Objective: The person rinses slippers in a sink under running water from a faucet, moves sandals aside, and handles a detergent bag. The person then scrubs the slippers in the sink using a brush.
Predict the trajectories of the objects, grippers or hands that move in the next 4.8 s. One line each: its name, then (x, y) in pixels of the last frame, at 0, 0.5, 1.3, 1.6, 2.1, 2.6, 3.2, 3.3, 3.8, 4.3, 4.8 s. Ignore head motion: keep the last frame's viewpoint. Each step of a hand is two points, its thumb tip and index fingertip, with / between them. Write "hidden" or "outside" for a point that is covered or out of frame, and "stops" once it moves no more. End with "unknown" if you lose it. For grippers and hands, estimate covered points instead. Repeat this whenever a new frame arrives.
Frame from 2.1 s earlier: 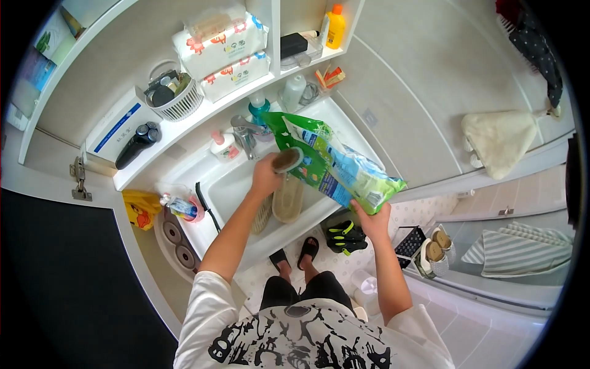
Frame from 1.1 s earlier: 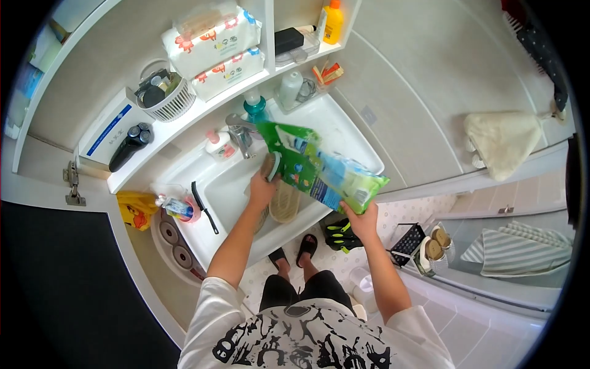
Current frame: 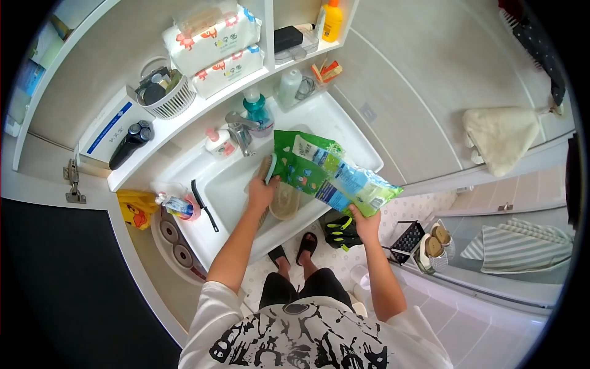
green detergent bag: (332, 173) (356, 195) (401, 239) (387, 225) (374, 209) (365, 208) stops
light blue scrub brush: (268, 170) (312, 173) (388, 228) (378, 216) (335, 229) (324, 234) (323, 220) (318, 214) (323, 202) (333, 201) (335, 198)
beige slipper: (285, 198) (285, 198) (285, 198) (285, 198) (285, 198) (285, 198) (285, 198) (285, 198) (285, 198) (289, 176) (289, 174)
left hand: (276, 177)/(272, 174) (309, 183)/(306, 168) (370, 229)/(381, 220) (369, 222)/(376, 210) (337, 235)/(336, 225) (327, 238)/(325, 229) (330, 225)/(330, 222) (327, 222)/(327, 221) (331, 214)/(325, 207) (269, 201)/(265, 200) (279, 196)/(282, 191)
right hand: (351, 207)/(359, 198) (359, 212)/(361, 204) (389, 239)/(394, 229) (390, 223)/(388, 217) (379, 209)/(379, 205) (370, 207)/(372, 202) (368, 212)/(372, 206) (365, 218)/(366, 215) (326, 225)/(324, 224) (345, 219)/(336, 227) (342, 220)/(336, 228)

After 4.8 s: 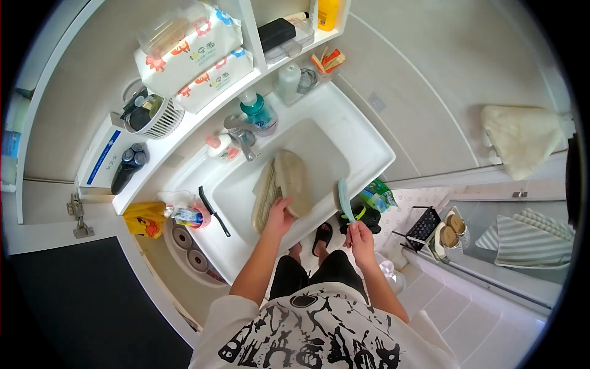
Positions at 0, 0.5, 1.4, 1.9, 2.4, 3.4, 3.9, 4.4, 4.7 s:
light blue scrub brush: (345, 200) (317, 216) (327, 178) (315, 187) (290, 198) (283, 190) (315, 160) (319, 179) (314, 191)
beige slipper: (293, 183) (300, 180) (305, 196) (298, 194) (284, 193) (293, 200) (296, 204) (299, 181) (300, 179)
left hand: (288, 199)/(290, 192) (285, 214)/(303, 194) (281, 206)/(308, 199) (274, 204)/(299, 197) (262, 205)/(284, 196) (264, 208)/(286, 206) (269, 212)/(291, 211) (277, 192)/(299, 185) (280, 190)/(300, 182)
right hand: (353, 223)/(347, 231) (331, 237)/(333, 229) (336, 202)/(336, 183) (328, 206)/(328, 187) (304, 220)/(303, 202) (301, 209)/(298, 189) (323, 179)/(324, 161) (328, 203)/(331, 182) (327, 214)/(327, 195)

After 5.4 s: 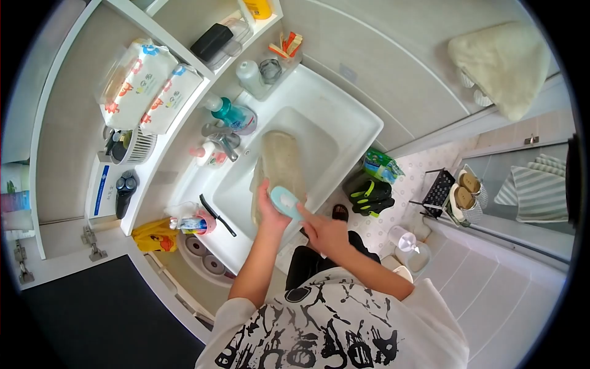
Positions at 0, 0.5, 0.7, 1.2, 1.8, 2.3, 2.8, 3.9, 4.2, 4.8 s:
light blue scrub brush: (288, 204) (286, 207) (285, 198) (296, 208) (277, 200) (277, 186) (295, 161) (286, 186) (316, 158) (320, 201)
beige slipper: (283, 171) (292, 174) (284, 168) (273, 170) (287, 167) (286, 169) (278, 179) (285, 177) (291, 187) (299, 203)
left hand: (266, 180)/(287, 171) (270, 179)/(293, 169) (263, 174)/(284, 164) (256, 175)/(277, 165) (267, 178)/(287, 171) (264, 182)/(282, 174) (257, 193)/(283, 179) (283, 204)/(281, 190) (287, 208)/(287, 196) (295, 218)/(272, 189)
right hand: (302, 225)/(300, 205) (305, 226)/(297, 207) (306, 215)/(298, 196) (313, 225)/(305, 206) (301, 216)/(292, 197) (300, 205)/(292, 184) (310, 181)/(306, 158) (297, 204)/(313, 199) (322, 178)/(336, 174) (327, 214)/(339, 213)

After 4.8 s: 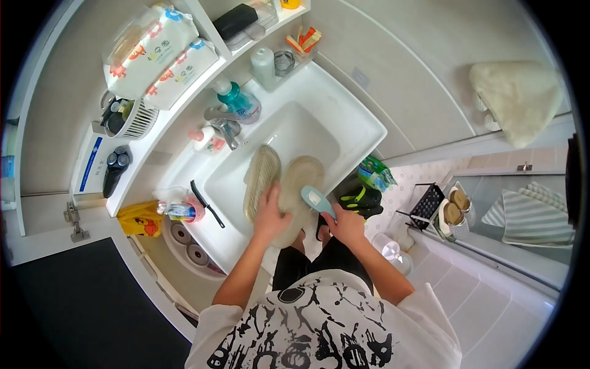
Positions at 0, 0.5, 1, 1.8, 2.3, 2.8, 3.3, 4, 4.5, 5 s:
light blue scrub brush: (318, 201) (324, 197) (326, 172) (310, 191) (303, 173) (295, 171) (295, 133) (301, 191) (299, 150) (280, 147)
beige slipper: (297, 200) (302, 199) (297, 199) (294, 199) (291, 199) (291, 199) (292, 197) (293, 202) (256, 203) (251, 215)
left hand: (290, 215)/(270, 183) (309, 223)/(282, 179) (306, 222)/(277, 178) (301, 221)/(270, 180) (300, 221)/(267, 180) (301, 220)/(268, 179) (300, 222)/(267, 180) (298, 211)/(271, 182) (260, 219)/(241, 201) (256, 228)/(238, 209)
right hand: (324, 214)/(336, 215) (331, 209)/(341, 207) (332, 186)/(343, 187) (317, 202)/(329, 201) (307, 192)/(312, 181) (305, 187)/(311, 179) (301, 153)/(306, 145) (308, 203)/(323, 202) (304, 158)/(318, 158) (286, 150)/(297, 145)

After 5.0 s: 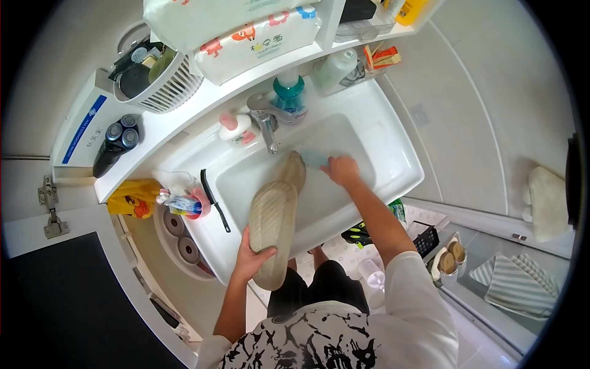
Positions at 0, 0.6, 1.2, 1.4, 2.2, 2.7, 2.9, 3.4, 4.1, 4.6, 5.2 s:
light blue scrub brush: (315, 161) (328, 178) (350, 196) (342, 213) (342, 201) (335, 203) (323, 216) (345, 198) (332, 218) (360, 205) (343, 223)
beige slipper: (272, 232) (280, 235) (298, 231) (315, 232) (321, 233) (321, 235) (321, 235) (322, 237) (327, 238) stops
left hand: (275, 250)/(258, 222) (281, 251)/(263, 221) (299, 245)/(281, 215) (319, 245)/(297, 215) (325, 245)/(303, 214) (323, 246)/(302, 214) (323, 247)/(303, 214) (324, 250)/(304, 217) (326, 252)/(310, 216) (326, 252)/(315, 215) (339, 239)/(330, 202)
right hand: (321, 166)/(333, 163) (332, 187)/(345, 183) (365, 196)/(359, 217) (356, 229)/(355, 238) (344, 216)/(359, 219) (335, 220)/(349, 223) (328, 232)/(345, 233) (341, 215)/(355, 219) (337, 231)/(350, 236) (357, 220)/(364, 227) (343, 240)/(348, 245)

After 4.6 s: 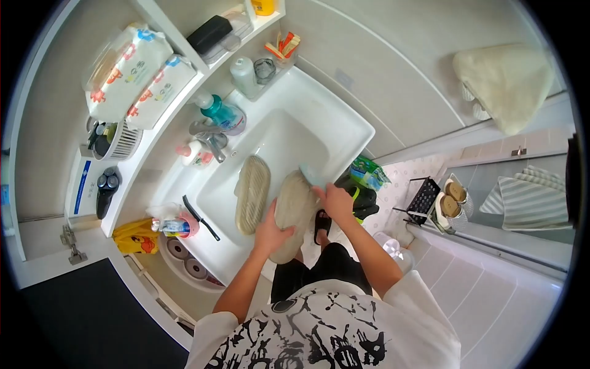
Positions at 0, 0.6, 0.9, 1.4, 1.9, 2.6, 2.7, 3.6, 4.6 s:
light blue scrub brush: (313, 178) (298, 198) (293, 196) (289, 195) (311, 174) (283, 196) (307, 175) (288, 209) (303, 196)
left hand: (294, 229)/(273, 200) (301, 214)/(282, 184) (299, 215)/(277, 191) (297, 217)/(272, 193) (297, 221)/(273, 200) stops
right hand: (313, 192)/(326, 197) (302, 213)/(314, 217) (299, 211)/(308, 213) (294, 212)/(306, 213) (309, 193)/(322, 196) (294, 207)/(307, 209) (305, 197)/(317, 199) (293, 226)/(306, 226) (305, 215)/(317, 215)

